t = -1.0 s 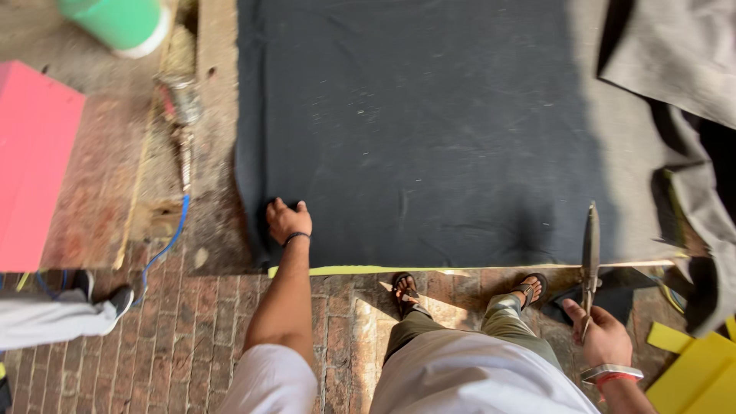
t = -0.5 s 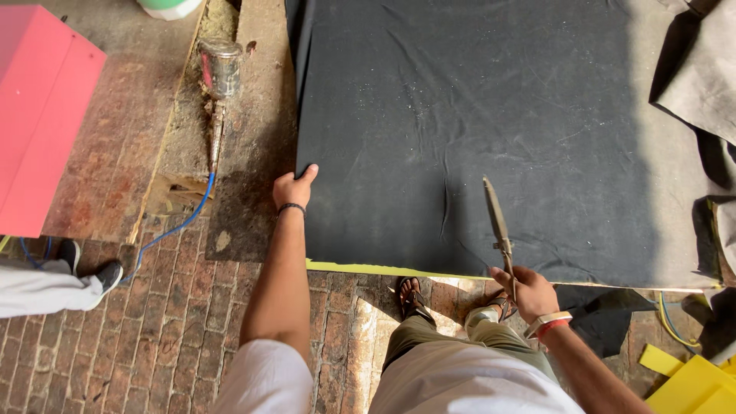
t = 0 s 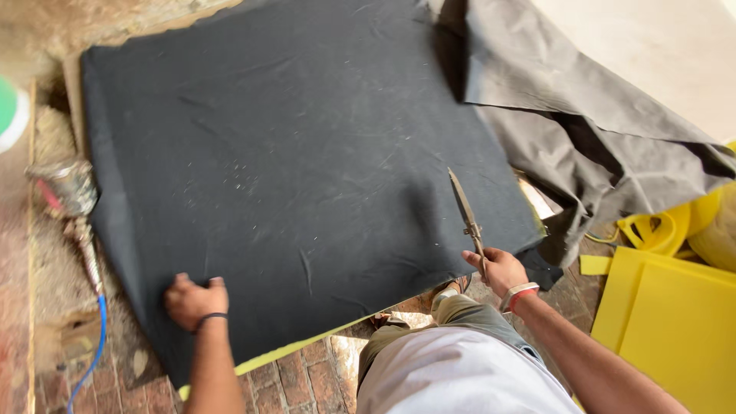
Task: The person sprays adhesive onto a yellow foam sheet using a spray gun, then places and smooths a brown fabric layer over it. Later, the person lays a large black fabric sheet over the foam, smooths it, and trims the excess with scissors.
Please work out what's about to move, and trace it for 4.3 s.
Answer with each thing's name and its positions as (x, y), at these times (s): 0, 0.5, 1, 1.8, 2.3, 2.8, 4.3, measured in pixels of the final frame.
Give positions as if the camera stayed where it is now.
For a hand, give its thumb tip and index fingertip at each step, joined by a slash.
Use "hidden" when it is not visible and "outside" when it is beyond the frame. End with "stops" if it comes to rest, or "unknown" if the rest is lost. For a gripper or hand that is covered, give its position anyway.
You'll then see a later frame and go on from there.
large metal scissors: (473, 230) (556, 231) (513, 186) (471, 137) (454, 94) (437, 52) outside
large black fabric sheet: (305, 173) (321, 146) (345, 130) (303, 155) (276, 159) stops
left hand: (219, 275)/(186, 274) (442, 167)/(421, 141) (559, 53)/(537, 35) (522, 87)/(506, 75) (447, 46)/(435, 39) (394, 82)/(368, 64) (393, 76)/(366, 61)
right hand: (466, 253)/(477, 269) (551, 257)/(568, 263) (514, 207)/(532, 215) (483, 163)/(492, 168) (453, 112)/(468, 120) (431, 69)/(449, 81) (453, 17)/(461, 38)

